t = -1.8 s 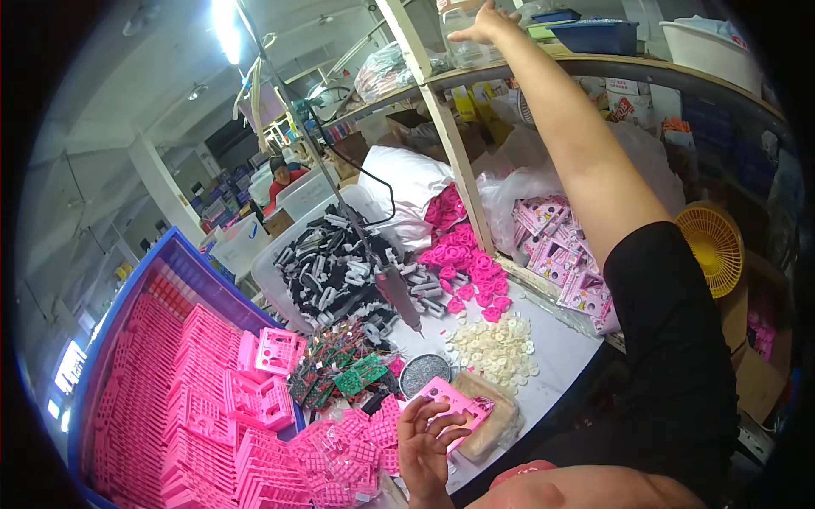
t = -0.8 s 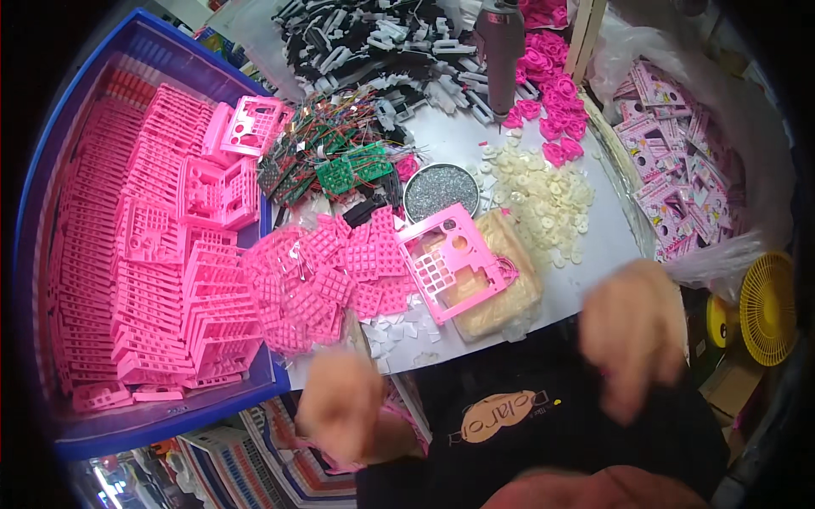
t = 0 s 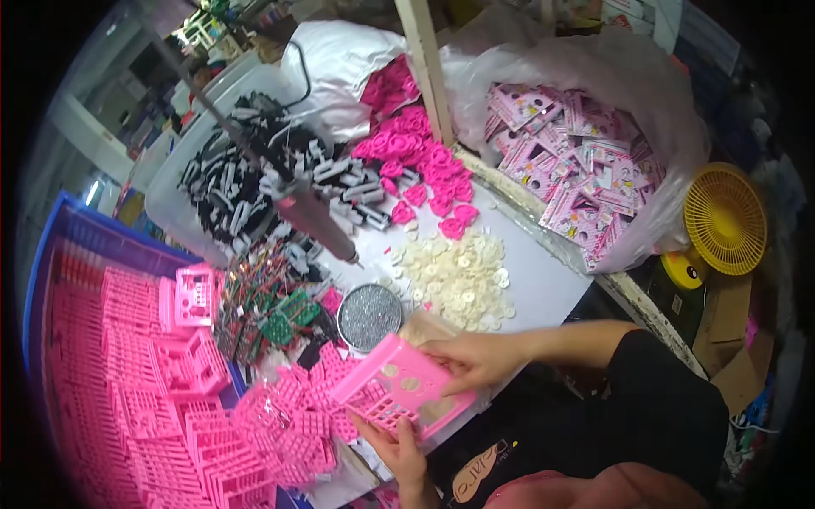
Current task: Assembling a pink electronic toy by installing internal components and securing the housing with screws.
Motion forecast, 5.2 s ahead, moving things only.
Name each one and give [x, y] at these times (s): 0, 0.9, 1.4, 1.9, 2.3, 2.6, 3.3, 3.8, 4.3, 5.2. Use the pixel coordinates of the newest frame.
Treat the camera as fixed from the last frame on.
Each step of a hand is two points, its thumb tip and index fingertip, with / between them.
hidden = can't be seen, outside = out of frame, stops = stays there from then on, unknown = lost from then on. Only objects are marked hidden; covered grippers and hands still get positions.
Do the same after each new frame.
pink toy housing panel: [401, 389] [425, 371] [389, 396] [401, 398] [400, 402] [404, 410] [386, 376] [419, 368] [417, 361] [408, 363]
printed cartoon faceplate card: hidden [434, 392] [394, 409] [405, 414] [406, 417] [414, 421] [399, 383] hidden hidden hidden
left hand: [401, 419]/[348, 405] [393, 416]/[414, 409] [397, 422]/[346, 416] [419, 423]/[358, 415] [421, 423]/[360, 416] [363, 429]/[360, 414] [354, 415]/[363, 396] [427, 414]/[428, 399] [458, 400]/[445, 377] [461, 398]/[448, 378]
right hand: [446, 369]/[415, 341] [489, 385]/[472, 372] [430, 413]/[408, 377] [433, 426]/[407, 388] [438, 429]/[403, 392] [441, 415]/[409, 394] [446, 387]/[429, 379] [465, 363]/[430, 331] [456, 334]/[436, 321] [454, 356]/[449, 350]

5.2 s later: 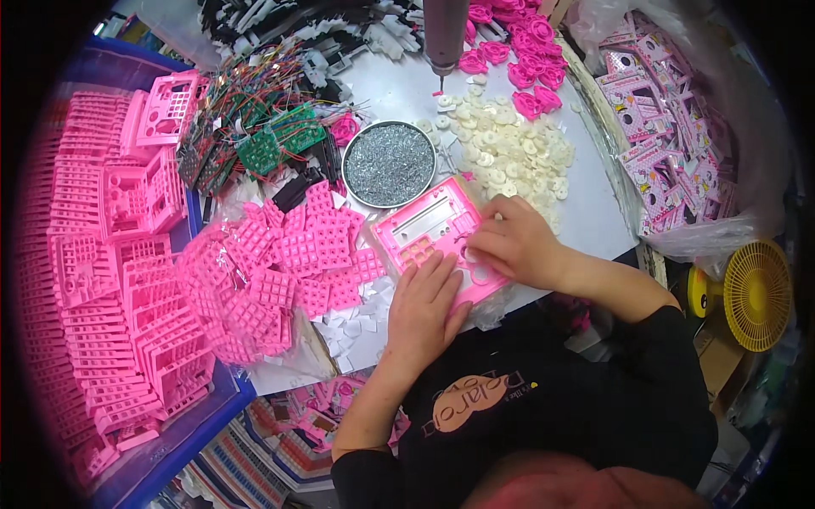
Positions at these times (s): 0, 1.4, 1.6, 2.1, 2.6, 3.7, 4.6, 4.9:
electric screwdriver: [444, 32] [483, 54] [602, 165] [587, 214] [540, 226] [614, 205] [596, 207] [592, 203]
left hand: [465, 304]/[460, 275] [388, 163]/[383, 165] [452, 250]/[454, 246] [468, 268]/[459, 252] [468, 274]/[462, 263] [457, 281]/[451, 286] [465, 281]/[469, 255] [461, 282]/[470, 254]
right hand: [480, 253]/[477, 243] [441, 117]/[417, 69] [498, 226]/[494, 182] [483, 261]/[486, 229] [463, 254]/[466, 233] [528, 270]/[522, 225] [504, 250]/[507, 217] [498, 247]/[502, 216]

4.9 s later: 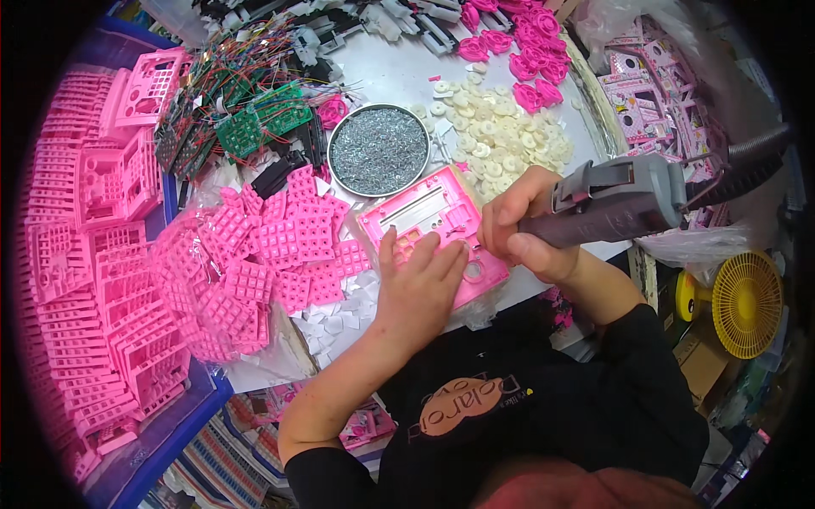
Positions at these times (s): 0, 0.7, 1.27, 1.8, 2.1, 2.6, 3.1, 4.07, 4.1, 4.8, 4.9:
electric screwdriver: [607, 205] [596, 183] [535, 229] [553, 23] outside stops
pink button keypad: hidden hidden hidden [284, 228] [276, 242] [372, 277] [412, 257] hidden hidden [412, 263] [412, 263]
wired circuit board with brown back: hidden hidden hidden [243, 131] [243, 131] [243, 131] [243, 131] [258, 118] [256, 119] [186, 194] [218, 210]
left hand: [451, 279]/[462, 249] [448, 274]/[459, 253] [441, 277]/[446, 268] [329, 255]/[291, 234] [273, 250]/[277, 245] [345, 291]/[362, 274] [416, 296]/[412, 278] [266, 117]/[239, 133] [263, 116]/[238, 130] [168, 207]/[144, 197] [212, 214]/[182, 197]
right hand: [501, 245]/[506, 212] [486, 246]/[489, 209] [455, 259]/[461, 242] [499, 94]/[498, 23] [522, 188]/[536, 146] [404, 286]/[365, 281] [412, 248]/[408, 234] [442, 324]/[405, 257] [442, 324]/[404, 258] [372, 234]/[350, 234] [298, 212]/[283, 216]

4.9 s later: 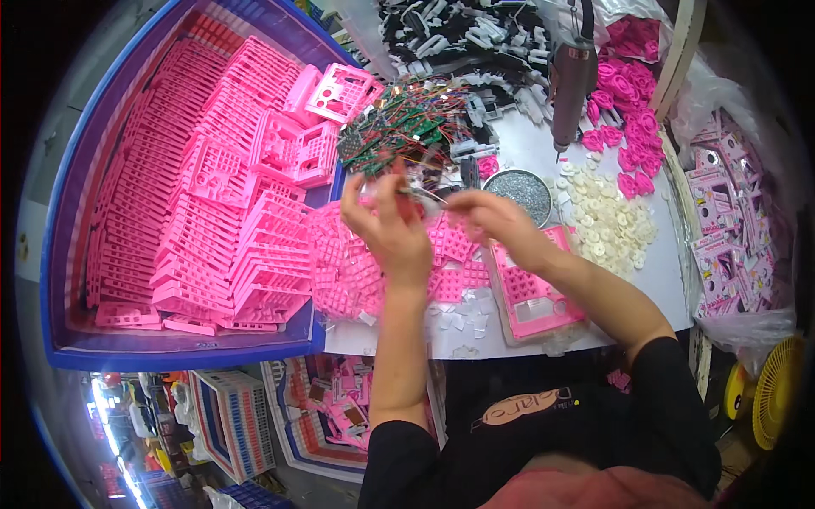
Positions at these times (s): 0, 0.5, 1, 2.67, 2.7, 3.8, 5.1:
wired circuit board with brown back: [405, 197] [445, 270] [451, 276] [452, 277] [453, 276] [471, 293] [482, 297]
left hand: [402, 197]/[391, 175] [455, 281]/[447, 260] [454, 284]/[457, 263] [455, 285]/[454, 254] [455, 285]/[456, 254] [466, 300]/[487, 270] [483, 308]/[489, 275]
right hand: [468, 213]/[453, 216] [488, 262]/[476, 257] [529, 245]/[515, 246] [543, 289]/[540, 277] [542, 286]/[540, 274] [523, 278]/[520, 288] [511, 290]/[514, 305]

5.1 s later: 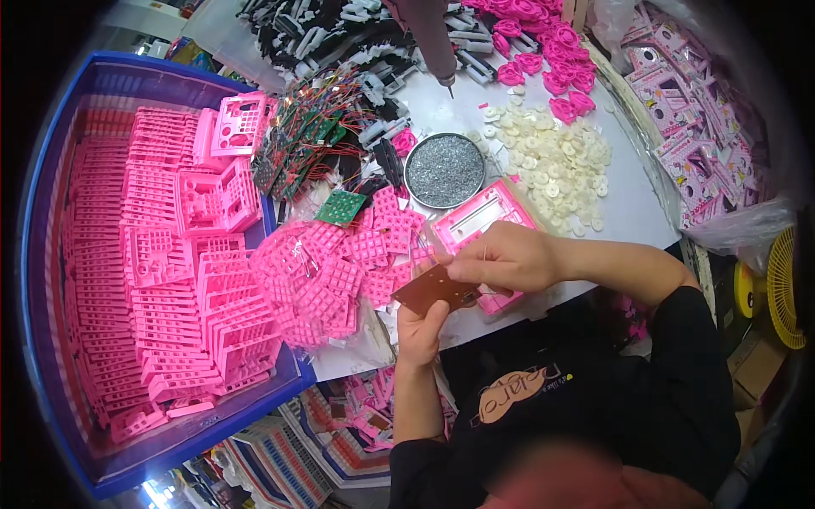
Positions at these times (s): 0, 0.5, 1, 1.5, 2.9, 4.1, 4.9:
electric screwdriver: [427, 36] [427, 36] [427, 36] [427, 36] [427, 36] [427, 36] [471, 82]
wired circuit board with brown back: [434, 290] [510, 346] [528, 285] [524, 262] [475, 254] stops
left hand: [439, 302]/[436, 262] [504, 359]/[502, 349] [499, 330]/[491, 298] [486, 328]/[476, 274] [485, 299]/[479, 276] [427, 144]/[420, 152] [481, 272]/[480, 268]
right hand: [456, 279]/[470, 289] [603, 322]/[598, 309] [532, 293]/[508, 278] [523, 264]/[503, 244] [477, 241]/[456, 219] [503, 284]/[480, 257] [445, 83]/[429, 65]

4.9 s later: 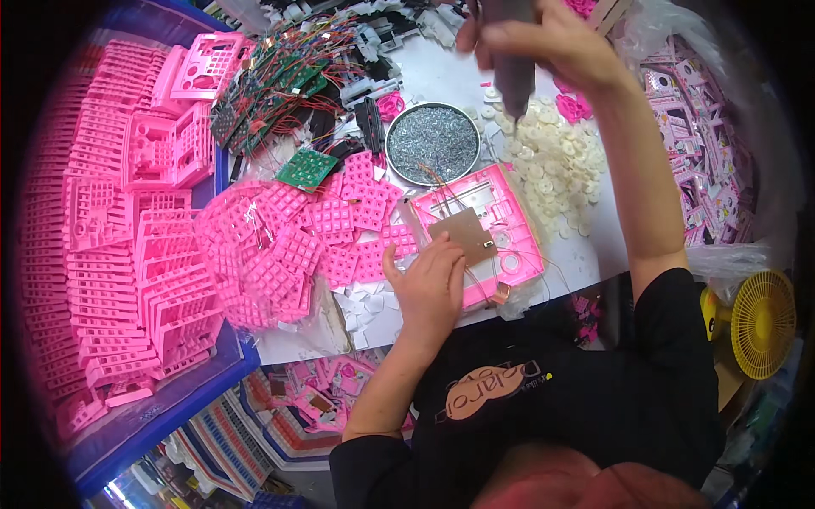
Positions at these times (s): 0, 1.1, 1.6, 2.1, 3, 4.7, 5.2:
electric screwdriver: [512, 53] [539, 181] [534, 142] outside stops
left hand: [459, 261]/[459, 257] [485, 278]/[471, 256] [475, 276]/[468, 256] unknown
right hand: [484, 45]/[462, 24] [461, 221]/[469, 201] [464, 197]/[463, 171] [585, 181]/[616, 102] unknown

